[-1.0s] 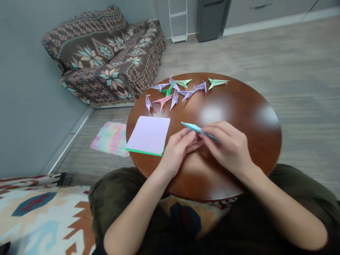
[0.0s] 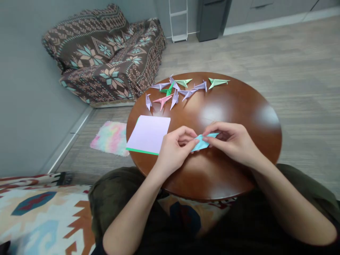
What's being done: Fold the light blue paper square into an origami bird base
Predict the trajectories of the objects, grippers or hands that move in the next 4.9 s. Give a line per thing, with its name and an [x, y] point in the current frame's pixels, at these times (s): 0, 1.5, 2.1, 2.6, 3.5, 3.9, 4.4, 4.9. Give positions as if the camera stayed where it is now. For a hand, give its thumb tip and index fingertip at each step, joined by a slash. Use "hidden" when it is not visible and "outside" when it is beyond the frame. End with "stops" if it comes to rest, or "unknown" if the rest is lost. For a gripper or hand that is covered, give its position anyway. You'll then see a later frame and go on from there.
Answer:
light blue folded origami paper: [202, 142] [202, 137] [200, 122] [210, 127] [212, 126] [214, 128] [217, 131] [223, 125]
left hand: [202, 142]/[197, 140] [201, 145]/[198, 142] [197, 132]/[191, 131] [202, 137]/[194, 136] [201, 138]/[195, 136] [203, 140]/[197, 139] [204, 143]/[195, 143] [197, 132]/[192, 129]
right hand: [203, 140]/[203, 140] [204, 146]/[206, 146] [205, 135]/[206, 126] [204, 136]/[210, 137] [204, 137]/[208, 131] [205, 137]/[208, 137] [207, 137]/[212, 141] [212, 129]/[220, 129]

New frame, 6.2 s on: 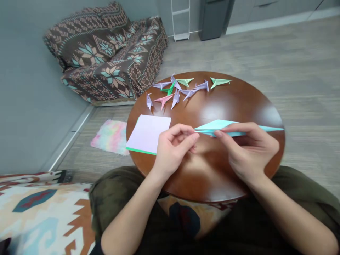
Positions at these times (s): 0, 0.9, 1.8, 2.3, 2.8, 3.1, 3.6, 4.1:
light blue folded origami paper: [225, 127] [218, 132] [193, 146] [201, 153] [200, 157] stops
left hand: [200, 135]/[194, 134] [205, 136]/[202, 141] [190, 134]/[187, 137] [213, 144]/[206, 143] [214, 142]/[212, 148] [215, 140]/[211, 148] [214, 141]/[211, 150] [216, 143]/[211, 152]
right hand: [215, 131]/[222, 132] [210, 135]/[216, 137] [210, 146]/[206, 144] [206, 137]/[208, 139] [210, 134]/[210, 140] [203, 141]/[208, 142] [211, 132]/[211, 142] [210, 130]/[213, 145]

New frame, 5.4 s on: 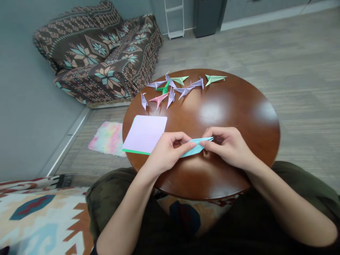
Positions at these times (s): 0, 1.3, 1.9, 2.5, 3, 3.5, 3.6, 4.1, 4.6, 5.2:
left hand: [200, 146]/[195, 149] [199, 150]/[193, 150] [203, 151]/[196, 153] [191, 149]/[186, 150] [195, 148]/[191, 146] [195, 150]/[190, 152] [195, 149]/[190, 152] [194, 147]/[193, 144] [207, 146]/[201, 150] [205, 140]/[200, 144]
right hand: [198, 144]/[203, 148] [201, 145]/[202, 148] [198, 149]/[201, 152] [203, 148]/[203, 150] [198, 143]/[201, 144] [200, 144]/[203, 147] [201, 144]/[204, 146] [202, 139]/[203, 141] [197, 141]/[204, 146] [199, 139]/[201, 143]

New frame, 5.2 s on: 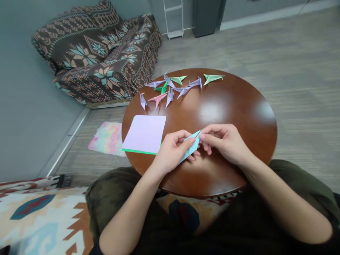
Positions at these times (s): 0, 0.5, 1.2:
light blue folded origami paper: [191, 147] [190, 150] [188, 155]
left hand: [203, 139]/[198, 143] [204, 142]/[200, 145] [200, 150]/[198, 155]
right hand: [196, 138]/[198, 141] [195, 141]/[200, 142] [201, 149]/[200, 151]

